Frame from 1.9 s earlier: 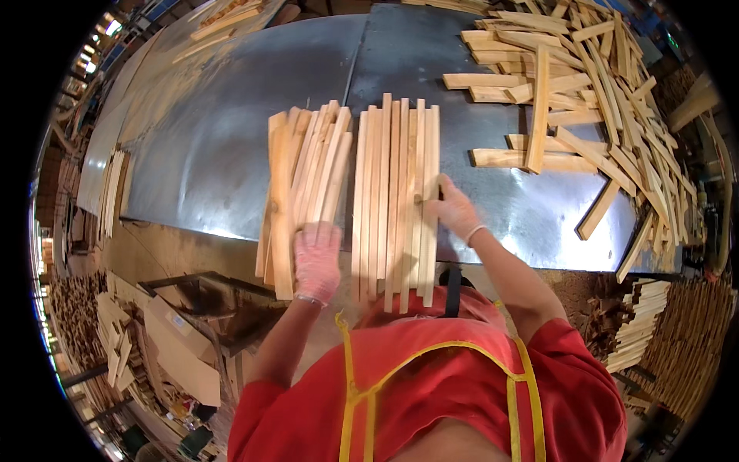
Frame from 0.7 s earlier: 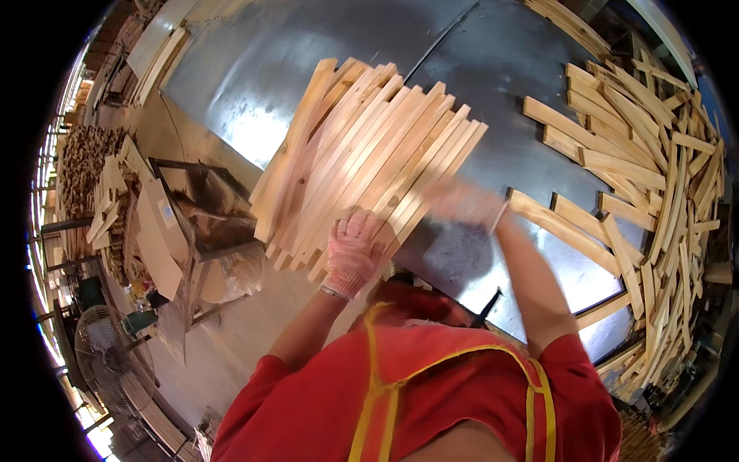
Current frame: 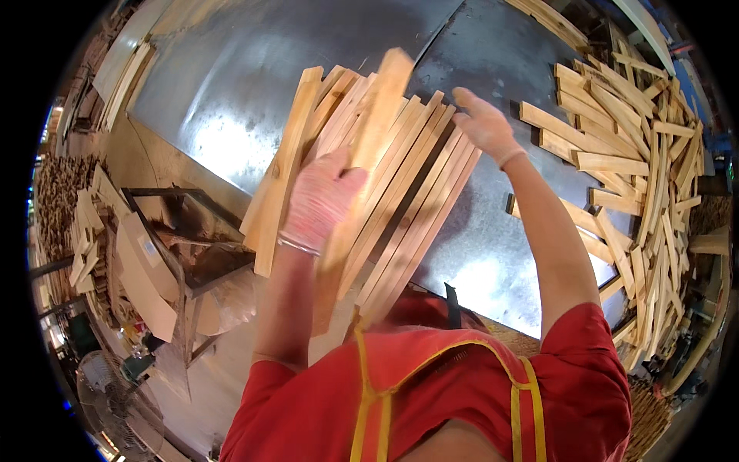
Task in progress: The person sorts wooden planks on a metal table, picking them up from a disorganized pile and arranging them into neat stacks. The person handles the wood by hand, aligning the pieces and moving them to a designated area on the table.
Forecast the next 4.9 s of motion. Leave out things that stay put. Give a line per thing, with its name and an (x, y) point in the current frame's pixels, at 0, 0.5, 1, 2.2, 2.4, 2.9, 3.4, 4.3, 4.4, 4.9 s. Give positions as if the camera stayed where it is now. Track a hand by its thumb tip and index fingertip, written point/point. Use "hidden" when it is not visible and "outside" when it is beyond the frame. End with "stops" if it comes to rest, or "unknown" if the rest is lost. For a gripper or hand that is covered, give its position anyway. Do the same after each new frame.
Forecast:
tan curved wooden plank: (360, 173) (365, 146) (345, 200) stops
pale wooden plank: hidden (631, 237) (630, 316) (501, 235) (445, 215) (438, 218) (438, 218) hidden hidden hidden
long wooden plank: hidden hidden hidden (574, 285) (564, 281) (579, 300) (572, 287) (598, 284) (581, 292) (560, 279)
pale wooden plank: hidden hidden hidden (517, 270) (517, 270) (532, 252) (482, 224) (441, 218) stops
short wooden planks: hidden hidden hidden (591, 230) (591, 230) (591, 230) (591, 230) (574, 250) (558, 259) (513, 227)
left hand: (364, 175)/(354, 164) (355, 197)/(347, 186) (451, 200)/(453, 166) (445, 289)/(441, 259) (398, 260)/(394, 229) (538, 273)/(525, 241) (468, 245)/(462, 217) (522, 278)/(512, 255) (519, 276)/(500, 243) (476, 266)/(458, 223)
right hand: (460, 115)/(458, 94) (464, 177)/(467, 149) (616, 304)/(624, 308) (546, 270)/(571, 249) (546, 267)/(568, 245) (558, 290)/(554, 258) (557, 262)/(551, 249) (568, 291)/(585, 270) (556, 282)/(577, 262) (522, 272)/(544, 244)

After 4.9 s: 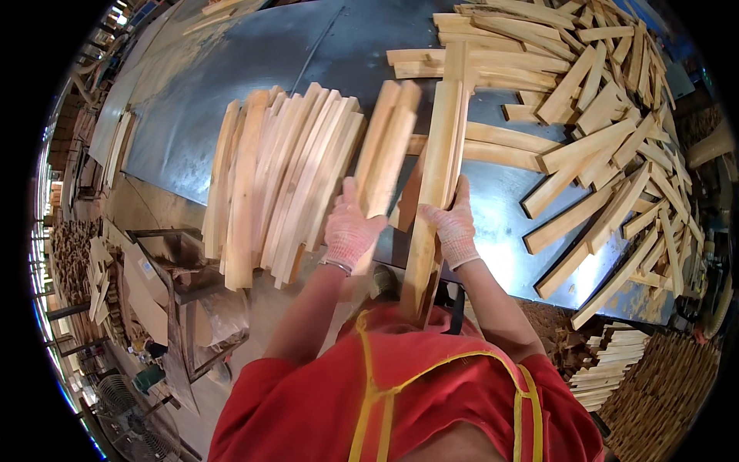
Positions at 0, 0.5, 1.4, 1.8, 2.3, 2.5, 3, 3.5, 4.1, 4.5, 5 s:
long wooden plank: (435, 191) (361, 198) (394, 163) (403, 184) hidden hidden hidden hidden hidden hidden hidden
short wooden planks: (382, 162) (338, 180) (339, 170) hidden hidden hidden hidden hidden hidden hidden hidden
tan wooden plank: (416, 185) (435, 148) (494, 247) (497, 270) (391, 197) (419, 202) (419, 202) hidden hidden hidden hidden
curved wooden plank: hidden (631, 263) (631, 263) (631, 263) (626, 279) (632, 278) (628, 217) (379, 201) (379, 201) hidden hidden
knotted wooden plank: hidden hidden (649, 245) (649, 245) (649, 245) (649, 245) (617, 251) (542, 205) (422, 196) (415, 192) (415, 192)
pale wooden plank: hidden hidden (609, 171) (609, 171) (609, 171) (609, 171) (609, 171) (609, 171) (582, 187) (519, 168) (521, 182)
curved wooden plank: hidden hidden hidden hidden hidden (627, 168) (627, 168) (627, 168) (627, 168) (612, 164) (597, 179)
left hand: (380, 218)/(350, 181) (374, 235)/(352, 196) (372, 214)/(366, 181) (461, 273)/(468, 270) (358, 226)/(356, 192) (422, 227)/(430, 191) (506, 276)/(513, 239) (474, 251)/(460, 237) (420, 240)/(409, 204) (477, 210)/(469, 174) (482, 228)/(485, 213)
right hand: (420, 208)/(455, 179) (411, 166)/(445, 151) (479, 258)/(468, 246) (495, 259)/(499, 235) (590, 301)/(598, 310) (592, 304)/(598, 301) (597, 248)/(597, 236) (459, 288)/(461, 271) (535, 212)/(555, 196) (612, 168)/(614, 147) (594, 148)/(579, 148)

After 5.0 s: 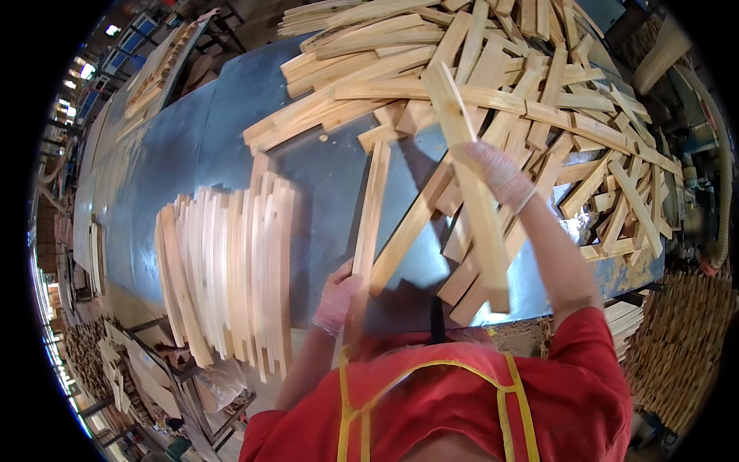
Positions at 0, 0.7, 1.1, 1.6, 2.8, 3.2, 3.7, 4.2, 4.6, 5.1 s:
pale wooden plank: (368, 231) (278, 277) (287, 275) hidden hidden hidden hidden hidden hidden hidden
curved wooden plank: (473, 185) (292, 270) (297, 278) (297, 278) hidden hidden hidden hidden hidden hidden
tan wooden plank: (491, 144) (462, 195) (482, 208) (340, 237) (290, 274) hidden hidden hidden hidden hidden
curved wooden plank: (421, 91) (421, 91) (421, 91) (402, 103) (303, 263) (308, 276) (308, 276) hidden hidden hidden
curved wooden plank: hidden (575, 125) (575, 125) (575, 125) (530, 147) (511, 141) (389, 264) (314, 266) stops
tan knotted wooden plank: hidden (626, 189) (626, 189) (626, 189) (626, 189) (509, 234) (339, 325) (261, 272) (228, 289) (228, 289)
long wooden plank: (410, 225) (410, 225) (410, 225) (410, 225) (410, 225) (410, 225) (410, 225) (410, 225) (410, 225) (378, 236)
pale wooden plank: hidden hidden hidden hidden (483, 162) (483, 162) (483, 162) (483, 162) (483, 162) (497, 190)
left hand: (360, 280)/(367, 260) (314, 309)/(291, 284) (432, 291)/(418, 252) (344, 292)/(333, 274) (345, 288)/(328, 262) (455, 273)/(448, 239) (338, 349)/(358, 341) (285, 333)/(299, 325) (334, 286)/(311, 265) (360, 320)/(356, 298)
right hand: (465, 146)/(452, 151) (414, 211)/(431, 192) (455, 240)/(476, 221) (458, 135)/(465, 110) (545, 152)/(558, 129) (526, 178)/(522, 155) (382, 273)/(385, 272) (326, 291)/(330, 274) (476, 147)/(502, 129) (486, 202)/(509, 177)

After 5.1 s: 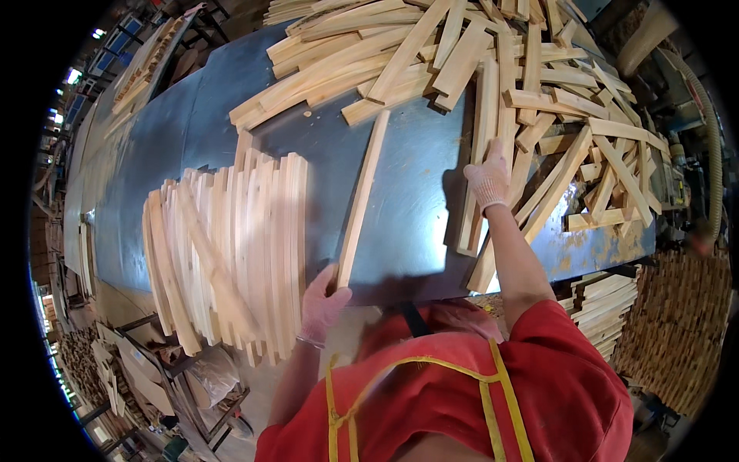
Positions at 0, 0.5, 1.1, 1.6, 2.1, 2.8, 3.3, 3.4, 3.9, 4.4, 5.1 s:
long wooden plank: (363, 199) (302, 241) (322, 234) hidden hidden hidden hidden hidden hidden hidden hidden
pale wooden plank: (482, 156) (318, 235) (323, 233) (323, 233) hidden hidden hidden hidden hidden hidden hidden
tan wooden plank: hidden (476, 169) (474, 183) (324, 222) (312, 235) hidden hidden hidden hidden hidden hidden
curved wooden plank: hidden (532, 243) (532, 243) (547, 167) (326, 228) (325, 252) (325, 252) (325, 252) hidden hidden hidden
pale wooden plank: hidden (504, 145) (504, 145) (504, 145) (504, 145) (423, 175) (402, 195) (384, 212) (337, 238) (332, 242) hidden
tan wooden plank: hidden hidden hidden hidden (576, 94) (522, 78) (457, 190) (408, 220) (351, 239) (344, 242) hidden
yellowish wooden plank: hidden hidden hidden (468, 163) (468, 163) (468, 163) (468, 163) (468, 163) (474, 156) (416, 199) (343, 245)
pale wooden plank: hidden hidden hidden hidden hidden (506, 113) (506, 113) (506, 113) (506, 113) (510, 115) (358, 239)
left hand: (347, 292)/(343, 270) (323, 311)/(299, 284) (466, 257)/(460, 222) (320, 284)/(300, 261) (342, 294)/(320, 269) (429, 265)/(400, 229) (395, 290)/(380, 263) (391, 305)/(378, 282) (381, 313)/(364, 283) (419, 284)/(398, 250) (398, 324)/(384, 293)
right hand: (471, 170)/(493, 146) (332, 270)/(330, 245) (472, 199)/(501, 161) (538, 184)/(546, 165) (345, 250)/(342, 229) (523, 115)/(544, 92) (446, 226)/(458, 195) (404, 272)/(419, 235) (447, 213)/(459, 185) (487, 152)/(507, 137) (358, 271)/(364, 245)

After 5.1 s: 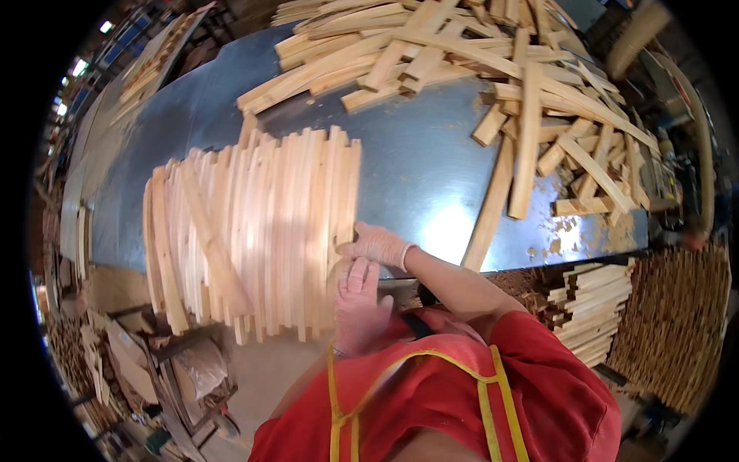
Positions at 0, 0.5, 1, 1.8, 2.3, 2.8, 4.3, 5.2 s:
pale wooden plank: (350, 219) (335, 239) (335, 239) hidden hidden hidden hidden hidden
curved wooden plank: (527, 139) (466, 160) (404, 169) (355, 228) (351, 227) hidden hidden hidden
curved wooden plank: hidden (533, 80) (471, 91) (369, 224) (366, 224) (366, 224) hidden hidden
long brownish wooden plank: (492, 206) (492, 206) (492, 206) (488, 222) (479, 202) (422, 237) (363, 232) hidden
wide pale wooden plank: hidden hidden hidden (534, 145) (469, 156) (482, 225) (375, 232) hidden
tan wooden plank: hidden hidden hidden hidden hidden (537, 110) (472, 193) (411, 207)
pale wooden plank: hidden hidden hidden (578, 176) (578, 176) (578, 176) (500, 122) (400, 205)
pale wooden plank: hidden hidden hidden (595, 204) (595, 204) (595, 204) (595, 204) (543, 189)
left hand: (387, 299)/(373, 266) (426, 270)/(405, 242) (408, 259)/(386, 235) (405, 313)/(390, 279) (459, 262)/(451, 226) (401, 340)/(400, 319) (434, 265)/(418, 246) (428, 282)/(417, 247)
right hand: (349, 247)/(356, 226) (460, 210)/(473, 186) (498, 111)/(502, 98) (474, 209)/(486, 186) (508, 124)/(510, 133) (494, 159)/(488, 156) (502, 147)/(498, 125) (531, 204)/(523, 184)

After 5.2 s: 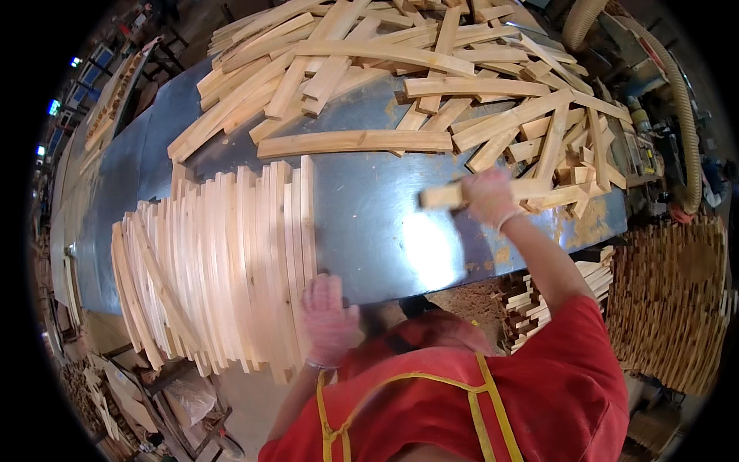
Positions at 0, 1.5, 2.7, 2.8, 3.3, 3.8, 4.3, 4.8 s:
pale wooden plank: (485, 193) (344, 246) hidden hidden hidden hidden hidden hidden
large bundle of wooden planks: (271, 266) (287, 275) (198, 152) (277, 302) (278, 269) (265, 284) (277, 275) (259, 291)
pale wooden plank: hidden hidden hidden hidden (237, 266) (214, 281) (186, 295) (204, 295)
left hand: (354, 309)/(333, 277) (292, 355)/(302, 353) (195, 265)/(159, 220) (233, 312)/(211, 268) (232, 289)/(233, 271) (234, 353)/(243, 347) (193, 366)/(199, 351) (237, 352)/(235, 346)
right hand: (472, 210)/(464, 187) (329, 209)/(344, 186) (314, 155)/(341, 94) (346, 254)/(354, 211) (360, 271)/(359, 247) (333, 275)/(345, 236) (335, 276)/(340, 242) (320, 283)/(334, 243)

